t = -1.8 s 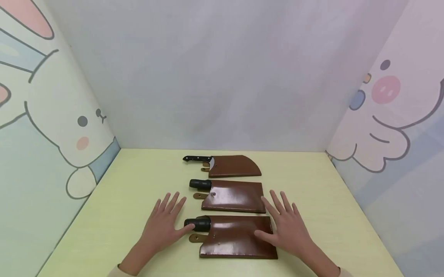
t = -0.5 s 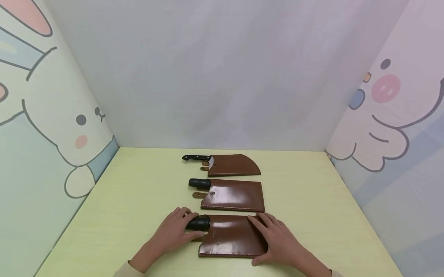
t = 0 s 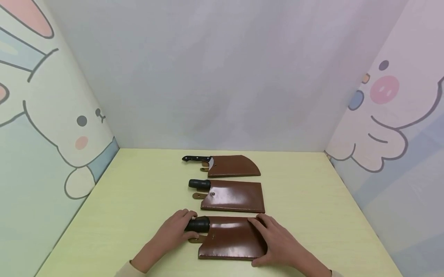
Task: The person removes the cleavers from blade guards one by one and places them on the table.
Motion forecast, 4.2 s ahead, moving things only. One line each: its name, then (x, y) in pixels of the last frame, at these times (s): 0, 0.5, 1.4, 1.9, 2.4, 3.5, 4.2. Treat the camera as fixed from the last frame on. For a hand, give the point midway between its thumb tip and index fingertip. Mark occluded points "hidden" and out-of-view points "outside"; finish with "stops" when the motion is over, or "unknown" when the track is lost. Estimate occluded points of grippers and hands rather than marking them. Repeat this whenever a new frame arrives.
large brown leather blade guard: (234, 238) (234, 238) (233, 233) (234, 232) (239, 232) (243, 233) (245, 233)
left hand: (196, 230) (197, 231) (197, 229) (196, 227) (190, 225) (184, 223) (182, 222)
right hand: (250, 244) (252, 243) (253, 236) (254, 236) (259, 237) (262, 237) (264, 236)

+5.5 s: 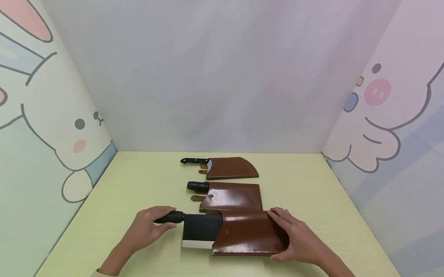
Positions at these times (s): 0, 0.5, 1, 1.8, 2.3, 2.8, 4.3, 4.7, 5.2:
large black cleaver: (193, 229) (189, 230) (185, 230) (178, 233) (175, 236) stops
large brown leather blade guard: (251, 233) (255, 232) (260, 233) (274, 234) (281, 239) stops
left hand: (174, 221) (167, 223) (162, 223) (149, 226) (146, 230) (147, 232) (179, 196) (190, 187) (198, 186)
right hand: (270, 237) (274, 238) (278, 239) (293, 240) (300, 245) (300, 247) (281, 216) (266, 204) (254, 201)

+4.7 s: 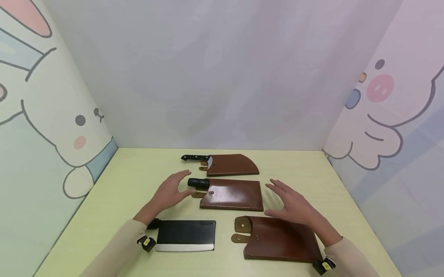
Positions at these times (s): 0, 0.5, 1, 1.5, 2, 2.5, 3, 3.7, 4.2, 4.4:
left hand: (191, 183) (198, 183) (202, 185) (202, 187) (200, 186) (199, 181) (197, 182) (197, 185) (194, 185) (192, 183)
right hand: (266, 201) (254, 198) (248, 200) (247, 200) (249, 199) (251, 194) (252, 193) (254, 195) stops

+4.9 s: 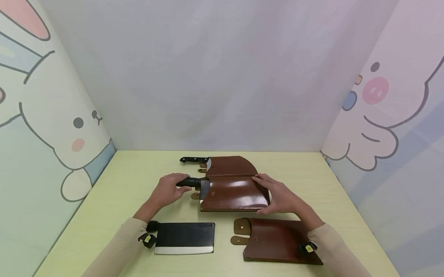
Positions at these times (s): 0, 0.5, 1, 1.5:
black cleaver: (198, 184) (200, 189) (196, 190) (192, 192)
left hand: (189, 185) (184, 187) (178, 186) (172, 186)

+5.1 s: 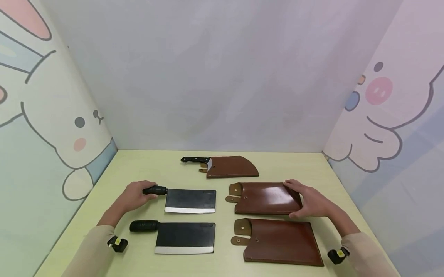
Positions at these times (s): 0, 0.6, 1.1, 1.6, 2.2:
left hand: (154, 194) (155, 195) (158, 189) (172, 173) (185, 160)
right hand: (288, 201) (287, 204) (287, 198) (273, 185) (251, 171)

